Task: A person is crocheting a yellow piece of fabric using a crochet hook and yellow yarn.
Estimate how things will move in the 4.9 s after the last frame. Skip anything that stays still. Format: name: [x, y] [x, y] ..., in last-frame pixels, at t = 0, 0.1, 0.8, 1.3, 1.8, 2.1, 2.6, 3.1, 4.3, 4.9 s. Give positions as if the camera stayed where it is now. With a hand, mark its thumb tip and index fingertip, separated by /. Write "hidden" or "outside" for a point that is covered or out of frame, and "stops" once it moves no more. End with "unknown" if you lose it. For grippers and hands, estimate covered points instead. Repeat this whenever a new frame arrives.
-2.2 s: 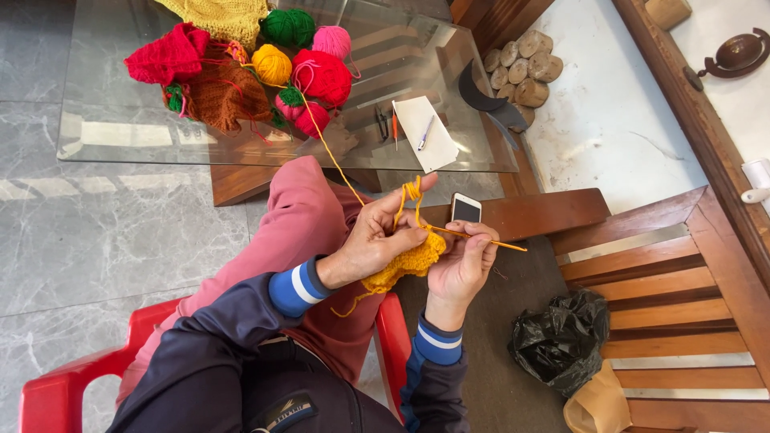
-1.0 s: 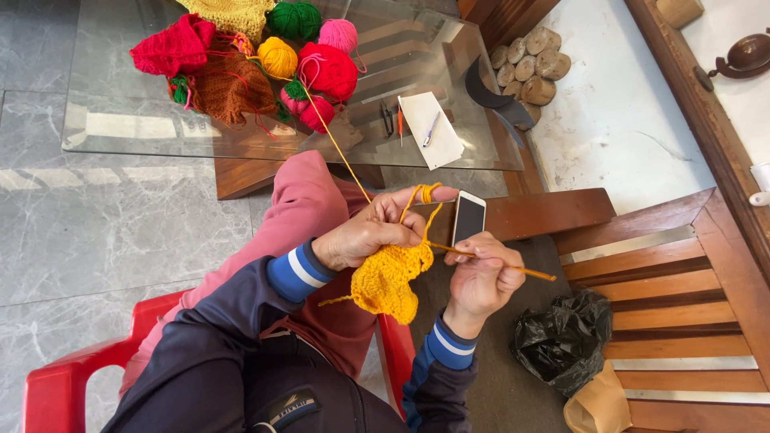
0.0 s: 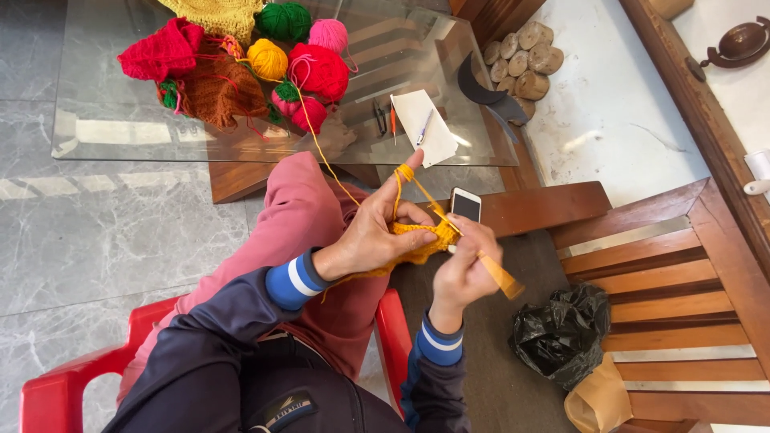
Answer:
gold crochet hook: [476, 251] [472, 274] [490, 236] [453, 257] [455, 260] [476, 272] [460, 238] [508, 253] [477, 256] [496, 256]
yellow crocheted fabric: [421, 242] [412, 259] [414, 239] [406, 222] [390, 258] [389, 258] [401, 251] [435, 255] [412, 254] [401, 262]
left hand: [433, 240]/[419, 157] [437, 245]/[431, 165] [421, 236]/[435, 181] [418, 218]/[426, 200] [422, 231]/[423, 178] [422, 237]/[430, 183] [427, 241]/[433, 183] [420, 206]/[412, 181] [434, 244]/[416, 147] [428, 241]/[438, 164]
right hand: [469, 237]/[459, 231] [461, 256]/[460, 243] [496, 232]/[477, 229] [438, 240]/[433, 229] [441, 253]/[438, 236] [469, 270]/[458, 260] [459, 230]/[446, 233] [520, 253]/[500, 252] [470, 250]/[454, 235] [505, 262]/[487, 256]

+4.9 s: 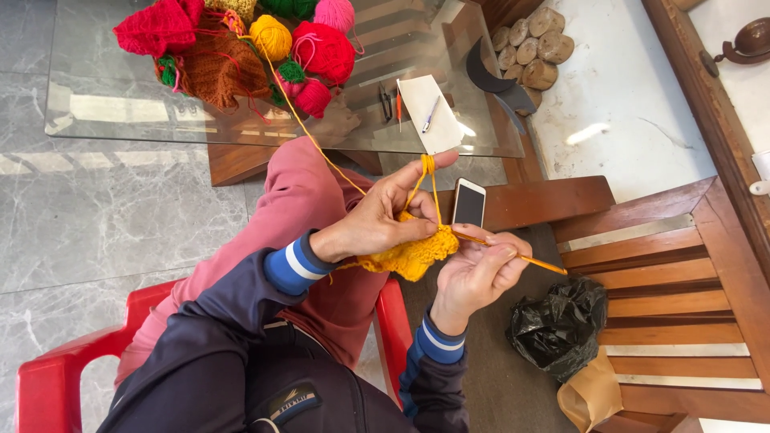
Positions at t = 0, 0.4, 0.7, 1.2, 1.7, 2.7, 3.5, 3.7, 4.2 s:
gold crochet hook: [505, 250] [474, 243] [454, 232] [491, 255] [497, 263] [474, 256] [490, 263] [491, 263] [482, 260]
yellow crocheted fabric: [409, 254] [418, 238] [401, 255] [410, 246] [403, 253] [405, 243] [395, 258] [402, 259] [388, 261]
left hand: [438, 233]/[451, 154] [446, 220]/[436, 152] [444, 225]/[428, 148] [440, 225]/[438, 155] [447, 237]/[450, 168] [434, 214]/[430, 161] [426, 228]/[445, 187] [435, 236]/[448, 188] [421, 234]/[441, 190]
right hand: [515, 256]/[496, 249] [461, 220]/[458, 213] [447, 233]/[446, 213] [489, 254]/[477, 235] [497, 259]/[483, 244] [465, 252]/[458, 232] [490, 266]/[478, 250] [494, 266]/[481, 253] [483, 259]/[472, 248]

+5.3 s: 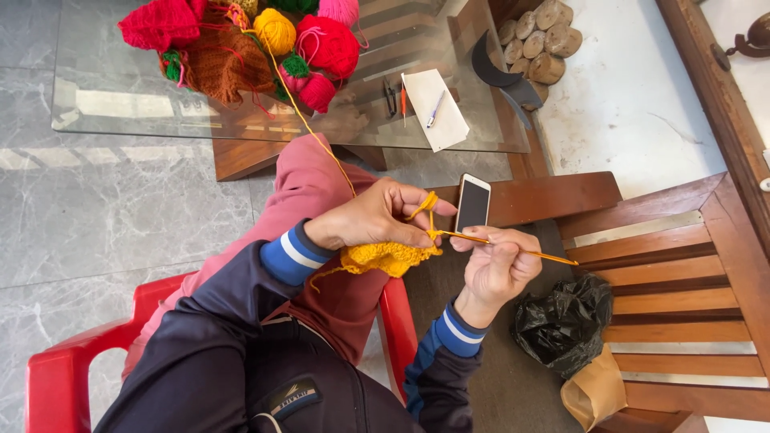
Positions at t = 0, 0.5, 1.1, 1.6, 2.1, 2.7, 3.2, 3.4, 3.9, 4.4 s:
gold crochet hook: [505, 247] [476, 219] [501, 224] [488, 237] [500, 226] [502, 232] [446, 234] [468, 245] [492, 232] [511, 236]
yellow crocheted fabric: [387, 256] [414, 238] [444, 253] [437, 214] [415, 241] [408, 230] [399, 226] [403, 241] [408, 241] [447, 245]
left hand: [429, 248]/[454, 210] [443, 224]/[450, 176] [421, 197]/[425, 224] [443, 228]/[450, 164] [439, 224]/[450, 177] [435, 215]/[446, 178] [435, 208]/[433, 161] [432, 214]/[439, 170] [433, 217]/[435, 185] [430, 188]/[428, 166]
right hand: [518, 248]/[497, 241] [480, 213]/[462, 215] [519, 220]/[499, 224] [481, 223]/[477, 212] [521, 227]/[504, 217] [507, 230]/[490, 221] [434, 221]/[440, 211] [461, 240]/[457, 223] [496, 227]/[482, 227] [530, 234]/[511, 237]

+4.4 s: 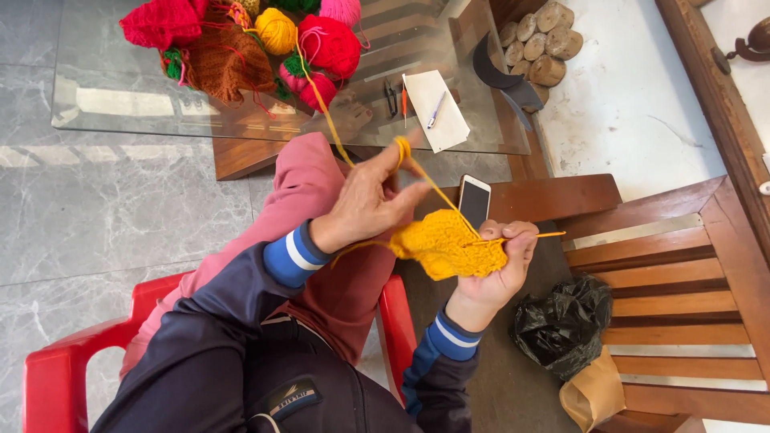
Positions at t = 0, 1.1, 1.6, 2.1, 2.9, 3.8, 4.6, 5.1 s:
gold crochet hook: [511, 238] [482, 233] [504, 248] [463, 244] [502, 253] [503, 264] [477, 229] [491, 225]
yellow crocheted fabric: [448, 247] [416, 245] [408, 251] [412, 246] [404, 252] [389, 264] [423, 237] [432, 232]
left hand: [431, 189]/[430, 167] [442, 232]/[421, 134] [439, 235]/[442, 144] [442, 221]/[418, 137] [436, 238]/[438, 143] [418, 240]/[451, 169] [444, 237]/[441, 155] [441, 227]/[451, 171]
right hand: [531, 237]/[511, 240] [487, 236]/[467, 219] [517, 253]/[495, 243] [444, 218]/[449, 215] [505, 254]/[487, 240] [512, 269]/[492, 255] [480, 224]/[463, 218] [510, 228]/[492, 223]

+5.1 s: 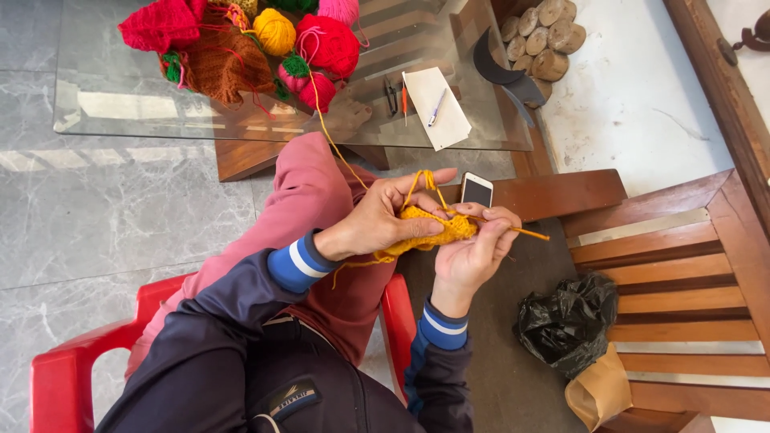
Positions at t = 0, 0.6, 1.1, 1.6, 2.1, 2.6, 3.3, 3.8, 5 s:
gold crochet hook: [491, 223] [501, 232] [510, 233] [503, 235] [484, 246] [464, 241] [471, 227] [445, 230] [465, 237]
yellow crocheted fabric: [431, 231] [409, 236] [428, 229] [412, 237] [419, 220] [407, 239] [414, 232] [403, 236] [407, 245]
left hand: [439, 226]/[450, 169] [432, 217]/[445, 173] [437, 220]/[447, 170] [433, 220]/[446, 175] [438, 209]/[441, 185] [435, 214]/[439, 174] [445, 226]/[437, 154] [436, 224]/[412, 134] [439, 215]/[427, 146]
right hand: [510, 225]/[491, 220] [508, 229]/[490, 224] [520, 229]/[500, 225] [502, 229]/[488, 226] [471, 228]/[463, 223] [460, 239]/[460, 225] [471, 221]/[457, 219] [431, 227]/[436, 214] [445, 215]/[445, 207]

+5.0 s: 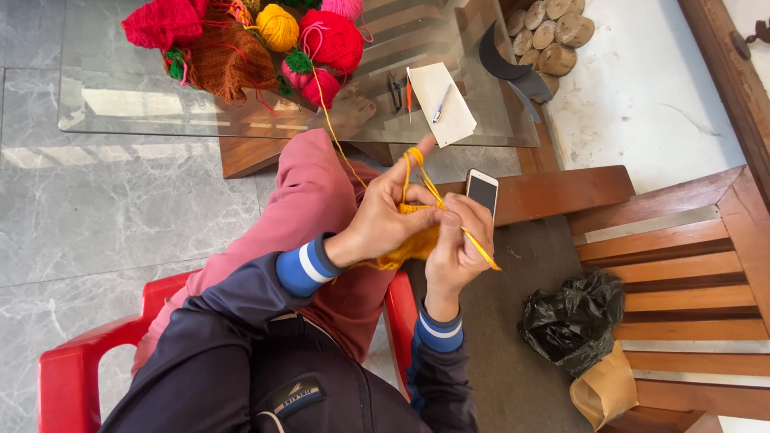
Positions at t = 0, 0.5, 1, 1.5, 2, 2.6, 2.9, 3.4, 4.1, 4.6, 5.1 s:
gold crochet hook: [468, 235] [485, 240] [494, 255] [495, 260] [494, 264] [497, 261] [502, 263] [511, 263] [507, 253] [487, 243] [505, 230]
yellow crocheted fabric: [409, 243] [412, 242] [407, 246] [401, 258] [412, 254] [408, 252] [404, 259] [391, 268] [400, 263] [425, 236] [431, 228]
left hand: [442, 212]/[429, 142] [440, 211]/[417, 124] [434, 213]/[433, 137] [424, 218]/[442, 152] [439, 234]/[441, 145] [435, 226]/[437, 145] [427, 223]/[444, 153] [430, 250]/[465, 191] [434, 245]/[461, 184] [445, 231]/[454, 160] [439, 230]/[453, 166]
right hand: [448, 212]/[448, 204] [484, 241]/[470, 221] [495, 254]/[483, 237] [501, 263]/[481, 246] [493, 266]/[481, 249] [497, 262]/[483, 247] [510, 270]/[492, 252] [518, 267]/[500, 253] [522, 259]/[499, 248] [487, 238]/[473, 224] [517, 229]/[496, 222]

